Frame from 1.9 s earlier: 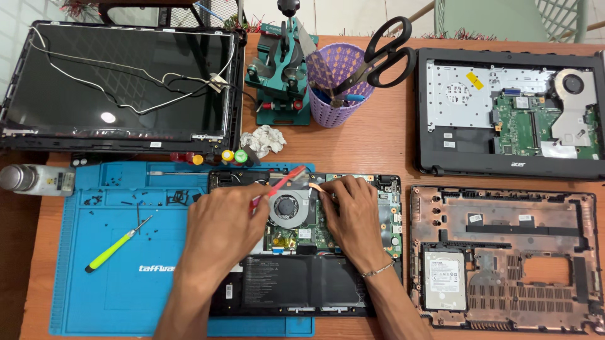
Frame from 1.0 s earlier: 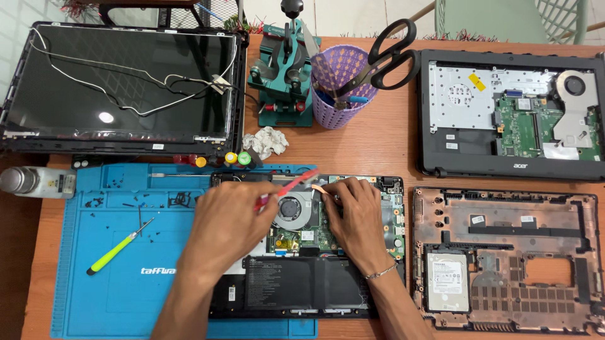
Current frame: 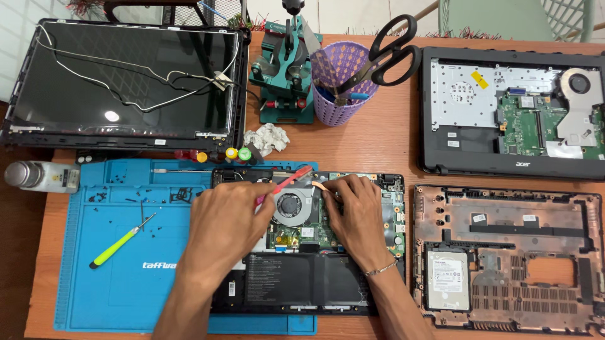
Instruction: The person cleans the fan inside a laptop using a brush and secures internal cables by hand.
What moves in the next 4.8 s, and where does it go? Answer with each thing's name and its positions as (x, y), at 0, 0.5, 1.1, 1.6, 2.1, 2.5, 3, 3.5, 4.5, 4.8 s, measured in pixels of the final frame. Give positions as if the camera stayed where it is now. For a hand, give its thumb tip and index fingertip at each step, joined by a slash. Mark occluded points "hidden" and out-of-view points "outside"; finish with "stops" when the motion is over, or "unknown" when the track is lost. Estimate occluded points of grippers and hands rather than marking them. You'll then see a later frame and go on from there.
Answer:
pink toothbrush: (280, 187) (283, 189) (282, 194) (282, 193) (285, 196) (282, 198) (283, 199) (287, 203) (285, 206) (283, 206)
left hand: (272, 197)/(272, 186) (273, 200)/(275, 188) (272, 208)/(274, 193) (274, 209)/(277, 193) (277, 212)/(280, 195) (274, 211)/(277, 196) (276, 216)/(278, 200) (280, 222)/(282, 205) (276, 229)/(278, 210) (275, 228)/(276, 213)

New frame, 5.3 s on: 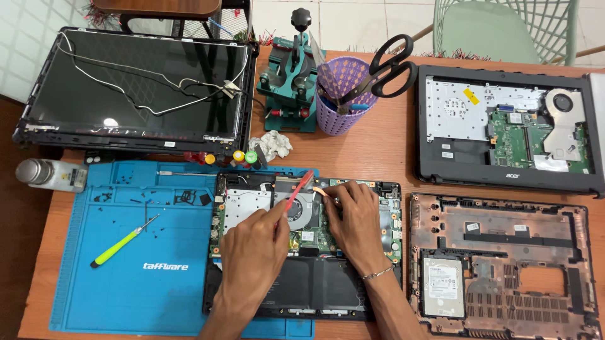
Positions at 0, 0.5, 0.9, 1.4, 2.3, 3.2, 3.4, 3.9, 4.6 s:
pink toothbrush: (290, 201) (282, 204) (279, 205) (277, 203) (276, 204) (271, 204) (271, 202) (267, 201) (267, 205)
left hand: (285, 216)/(285, 206) (273, 225)/(276, 207) (270, 225)/(272, 211) (271, 219)/(272, 205) (269, 227)/(268, 207) (265, 222)/(265, 212) (267, 218)/(265, 207) (262, 220)/(262, 207) (262, 225)/(261, 206)

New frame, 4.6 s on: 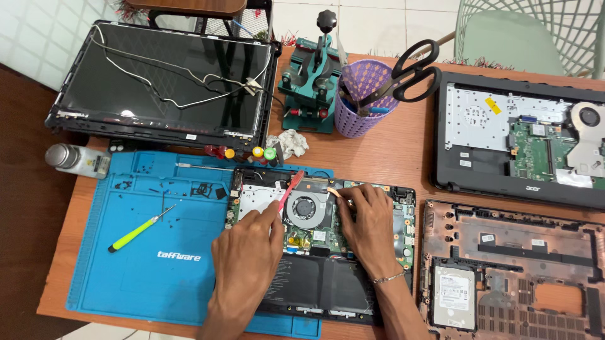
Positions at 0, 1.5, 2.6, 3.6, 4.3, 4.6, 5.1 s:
pink toothbrush: (282, 202) (273, 202) (271, 206) (303, 206) (308, 216) (307, 214) (272, 213)
left hand: (276, 221)/(276, 203) (268, 222)/(266, 207) (264, 228)/(263, 213) (296, 228)/(295, 210) (300, 244)/(299, 223) (299, 242)/(298, 219) (267, 239)/(263, 222)

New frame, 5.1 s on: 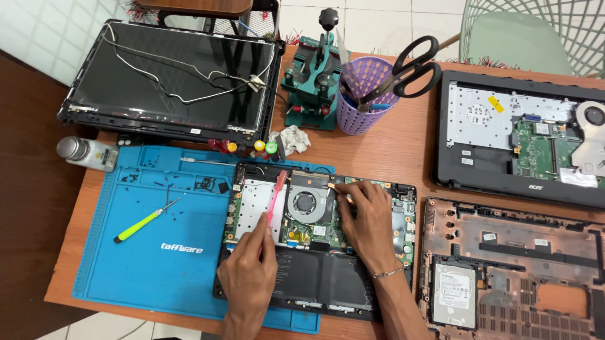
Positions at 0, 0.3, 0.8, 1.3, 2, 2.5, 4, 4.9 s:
pink toothbrush: (272, 205) (272, 215) (272, 218) (280, 218) (304, 227) (310, 222) (289, 254) (276, 252)
left hand: (268, 231)/(263, 214) (266, 240)/(263, 222) (265, 244)/(263, 226) (273, 244)/(271, 225) (295, 253)/(297, 231) (303, 241)/(303, 222) (278, 276)/(279, 253) (264, 275)/(266, 251)
right hand: (339, 198)/(338, 187) (339, 199)/(338, 188) (339, 199)/(337, 189) (339, 199)/(338, 188) (341, 197)/(339, 186) (343, 198)/(339, 189) (327, 213)/(334, 190) (320, 222)/(326, 198)

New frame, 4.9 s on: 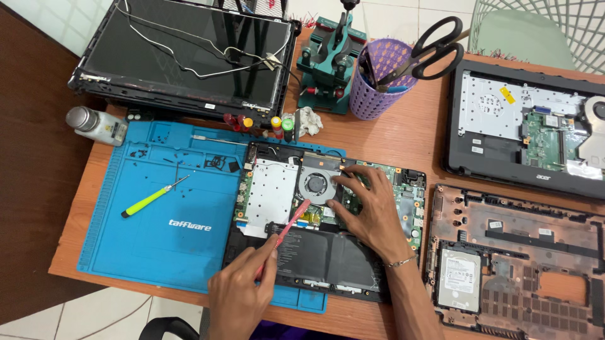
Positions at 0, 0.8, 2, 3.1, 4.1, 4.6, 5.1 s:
pink toothbrush: (284, 232) (292, 222) (281, 213) (285, 203) (292, 199) (296, 200) (299, 202)
left hand: (272, 254)/(274, 231) (280, 245)/(283, 223) (270, 234)/(271, 215) (275, 222)/(277, 205) (281, 222)/(283, 202) (285, 220)/(287, 201) (288, 221)/(292, 202)
right hand: (329, 204)/(335, 180) (329, 204)/(324, 187) stops

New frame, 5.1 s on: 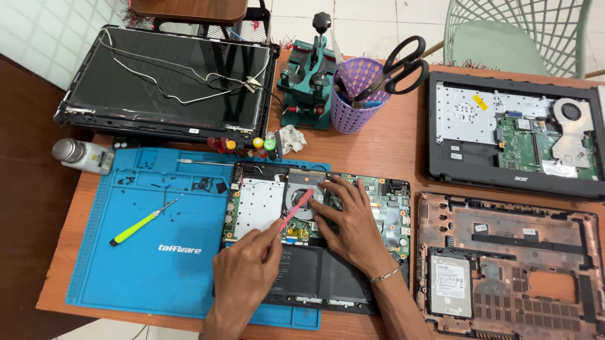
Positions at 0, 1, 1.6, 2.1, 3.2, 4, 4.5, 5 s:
pink toothbrush: (286, 218) (281, 217) (275, 222) (275, 226) (281, 213) stops
left hand: (277, 238)/(280, 219) (272, 237)/(273, 220) (264, 243)/(265, 223) (265, 245)/(266, 226) (272, 233)/(273, 215) stops

